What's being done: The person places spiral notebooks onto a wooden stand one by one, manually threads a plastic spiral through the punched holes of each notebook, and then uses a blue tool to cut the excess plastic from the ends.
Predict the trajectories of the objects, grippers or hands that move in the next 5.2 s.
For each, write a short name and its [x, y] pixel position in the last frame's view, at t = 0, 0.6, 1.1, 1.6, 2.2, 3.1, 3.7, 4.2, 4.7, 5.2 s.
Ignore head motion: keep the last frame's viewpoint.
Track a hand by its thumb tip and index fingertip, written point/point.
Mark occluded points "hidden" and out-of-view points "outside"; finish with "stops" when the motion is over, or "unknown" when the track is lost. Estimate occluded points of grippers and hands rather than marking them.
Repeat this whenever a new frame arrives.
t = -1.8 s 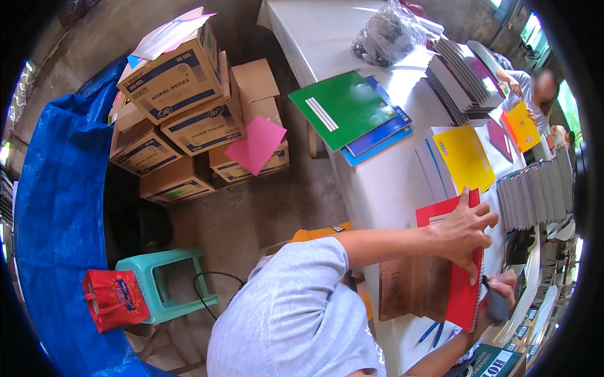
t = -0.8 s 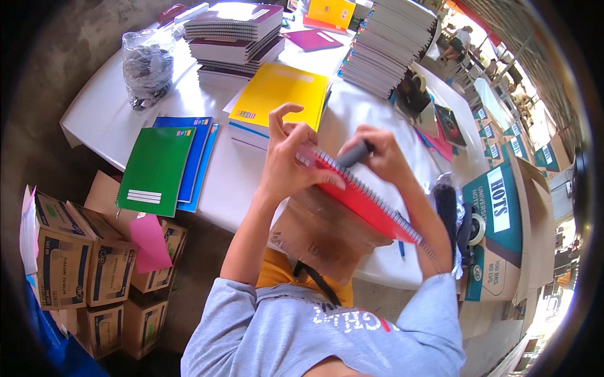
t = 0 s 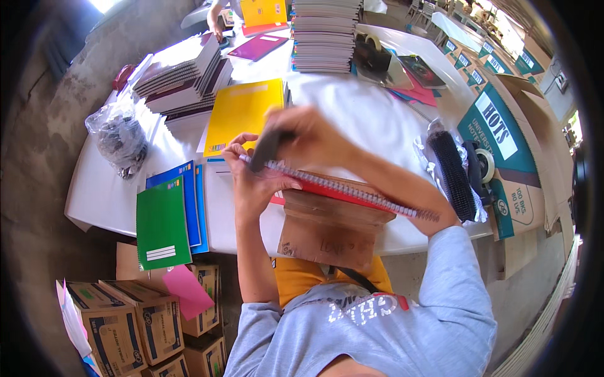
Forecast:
red spiral notebook: [326, 190] [316, 166] [326, 196] [330, 184] [331, 181] [164, 222] stops
yellow notebook: [243, 115] [243, 115] [243, 115] [243, 115] [243, 115] [243, 115] [262, 112] [267, 100] [248, 83] [240, 96]
black rubber pad: [268, 148] [338, 147] [373, 148] stops
blue-handled cutting pliers: [412, 210] [412, 210] [409, 192] [403, 266] [381, 280] [407, 196] stops
black spiral coil: [340, 188] [327, 133] [381, 205] [384, 195] [384, 196] [139, 230] stops
left hand: [298, 186]/[248, 145] [207, 138]/[207, 139] [363, 239]/[367, 227] [358, 245]/[373, 227] [352, 245]/[368, 234] [144, 226]/[123, 240] [233, 144]/[225, 140] [235, 139]/[224, 132] [221, 127]/[225, 109] [214, 127]/[220, 123]
right hand: [277, 146]/[264, 138] [400, 184]/[411, 155] [404, 200]/[413, 184] [382, 274]/[389, 255] [387, 270]/[369, 263] [398, 173]/[399, 165] [296, 103]/[288, 110] [308, 95]/[308, 89] [318, 79]/[310, 66] [304, 91]/[295, 84]

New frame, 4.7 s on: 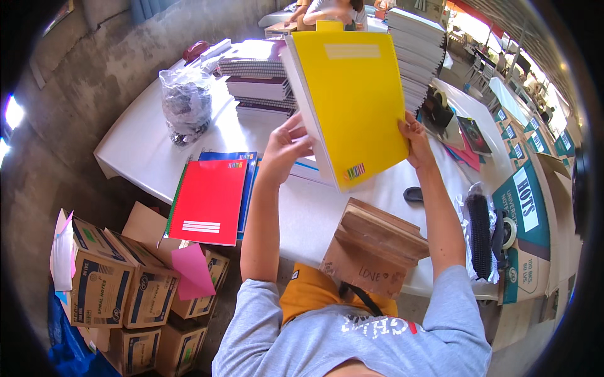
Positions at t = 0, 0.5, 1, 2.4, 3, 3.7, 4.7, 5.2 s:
yellow notebook: [351, 104] [338, 112] [349, 109] [372, 103] [366, 239] [377, 251] [397, 163] [367, 209]
left hand: [313, 132]/[318, 118] [306, 130]/[308, 128] [337, 154]/[337, 119] [288, 244]/[292, 244] [254, 285]/[249, 284] [332, 247]/[311, 224] [335, 201]/[328, 189] [319, 224]/[318, 210]
right hand: [399, 120]/[393, 107] [384, 127]/[376, 117] [385, 128]/[375, 115] [441, 119]/[438, 102] [428, 246]/[409, 232] [408, 270]/[420, 254] [444, 201]/[452, 191] [470, 212]/[470, 206]

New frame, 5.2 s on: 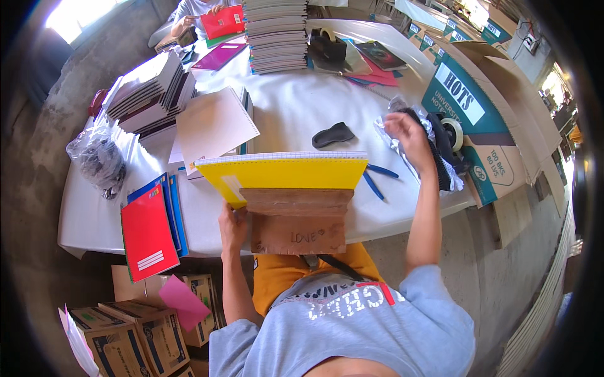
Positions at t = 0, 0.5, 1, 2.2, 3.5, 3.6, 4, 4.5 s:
yellow notebook: [283, 174] [265, 169] [276, 172] [276, 177] [272, 185] [269, 184] [268, 183] [276, 185]
black rubber pad: [332, 136] [332, 136] [332, 136] [332, 136] [327, 139] [326, 137] [409, 158] [408, 186]
black spiral coil: hidden hidden [395, 145] [379, 178] [381, 193] [384, 199] [395, 191] [383, 194]
left hand: [244, 209]/[237, 197] [348, 175]/[318, 142] [366, 171]/[338, 158] [370, 191]/[346, 171] [351, 201]/[327, 191] [352, 202]/[327, 190] [354, 192]/[323, 179] [353, 190]/[322, 181]
right hand: [393, 131]/[391, 124] [422, 117]/[417, 103] [387, 150]/[377, 140] [383, 178]/[372, 171] [345, 148]/[326, 135] [343, 143]/[327, 132] [386, 157]/[374, 151] [375, 178]/[371, 177]

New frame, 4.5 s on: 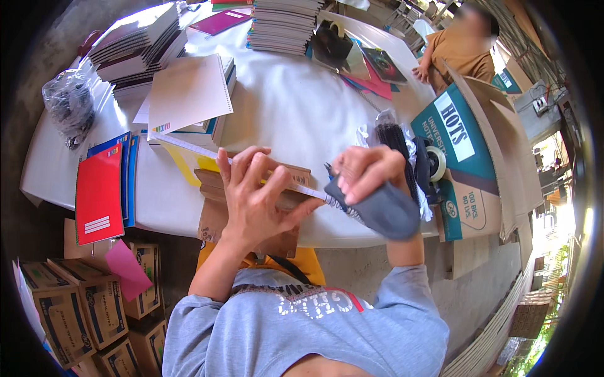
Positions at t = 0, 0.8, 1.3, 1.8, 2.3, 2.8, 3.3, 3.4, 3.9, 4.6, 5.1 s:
yellow notebook: [236, 172] [237, 168] [234, 166] [245, 161] [263, 170] [272, 172] [269, 175] [264, 177] [262, 171] [269, 159] [261, 166]
black rubber pad: [379, 207] [324, 162] [339, 157] [331, 183] [272, 138] [260, 131] [250, 122] [236, 159] [225, 127] [208, 119] [196, 128]
black spiral coil: [351, 211] [368, 211] [349, 203] [373, 200] [333, 180] [321, 170] [311, 179] [305, 184] [286, 165] [282, 147] [267, 158]
left hand: [319, 197]/[287, 181] [317, 196]/[292, 145] [312, 192]/[279, 137] [267, 165]/[224, 138] [263, 172]/[222, 144] [252, 157]/[207, 144] [245, 162]/[203, 147] [243, 166]/[200, 147] [227, 155]/[188, 139] [227, 155]/[180, 116] [221, 159]/[174, 128]
right hand: [347, 191]/[343, 189] [332, 168]/[326, 159] [317, 170]/[313, 161] [309, 153]/[298, 144] [286, 138]/[275, 132] [268, 140]/[251, 129] [252, 138]/[239, 128] [246, 144]/[236, 135] [239, 133]/[230, 124] [227, 116]/[212, 110] [215, 131]/[204, 125]

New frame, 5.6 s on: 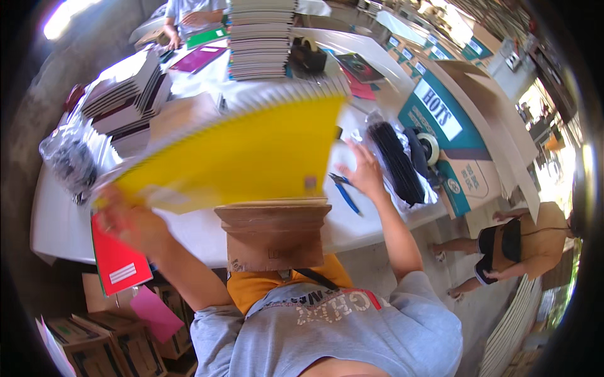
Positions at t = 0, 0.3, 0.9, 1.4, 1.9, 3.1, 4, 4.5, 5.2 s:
yellow notebook: [241, 156] [247, 167] [257, 202] [260, 196] [96, 214] [109, 250] stops
white notebook: [184, 115] [184, 115] [184, 115] [184, 115] [184, 115] [190, 134] [197, 121] [222, 215] [271, 249]
blue-handled cutting pliers: [344, 190] [345, 191] [348, 261] [328, 275] [354, 182] hidden hidden hidden [352, 191]
black spiral coil: [236, 113] [318, 169] [318, 194] [321, 191] [54, 247] [88, 267] [88, 267] [88, 267] hidden
left hand: [117, 202]/[102, 189] [251, 248]/[252, 228] [300, 249]/[313, 224] [300, 248]/[310, 228] [84, 294]/[77, 284] [152, 151]/[151, 153] [173, 164]/[157, 153] [164, 225]/[132, 195] [212, 252]/[202, 245]
right hand: [334, 164]/[342, 137] [345, 203]/[348, 183] [333, 274]/[335, 250] [334, 278]/[317, 259] [352, 185]/[355, 170] [226, 119]/[220, 129] [216, 116]/[217, 94] [290, 193]/[224, 151] [324, 244]/[342, 216]

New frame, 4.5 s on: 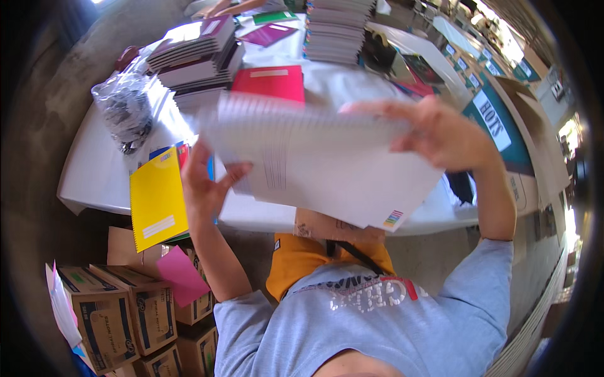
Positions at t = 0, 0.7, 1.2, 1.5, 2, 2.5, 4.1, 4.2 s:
white notebook: [321, 168] [345, 215] [330, 192] [339, 107] [320, 112] [324, 164] [325, 155] [326, 156]
left hand: [252, 170]/[221, 136] [286, 210]/[277, 201] [289, 211]/[285, 203] [285, 162]/[274, 152] [286, 171]/[273, 159] [277, 186]/[261, 173] [422, 171]/[406, 155] [421, 171]/[406, 156]
right hand: [394, 155]/[351, 105] [399, 215]/[417, 192] [377, 217]/[386, 199] [409, 156]/[413, 140] [391, 153]/[399, 134] [442, 143]/[446, 136] [428, 160]/[417, 158] [429, 161]/[418, 158]

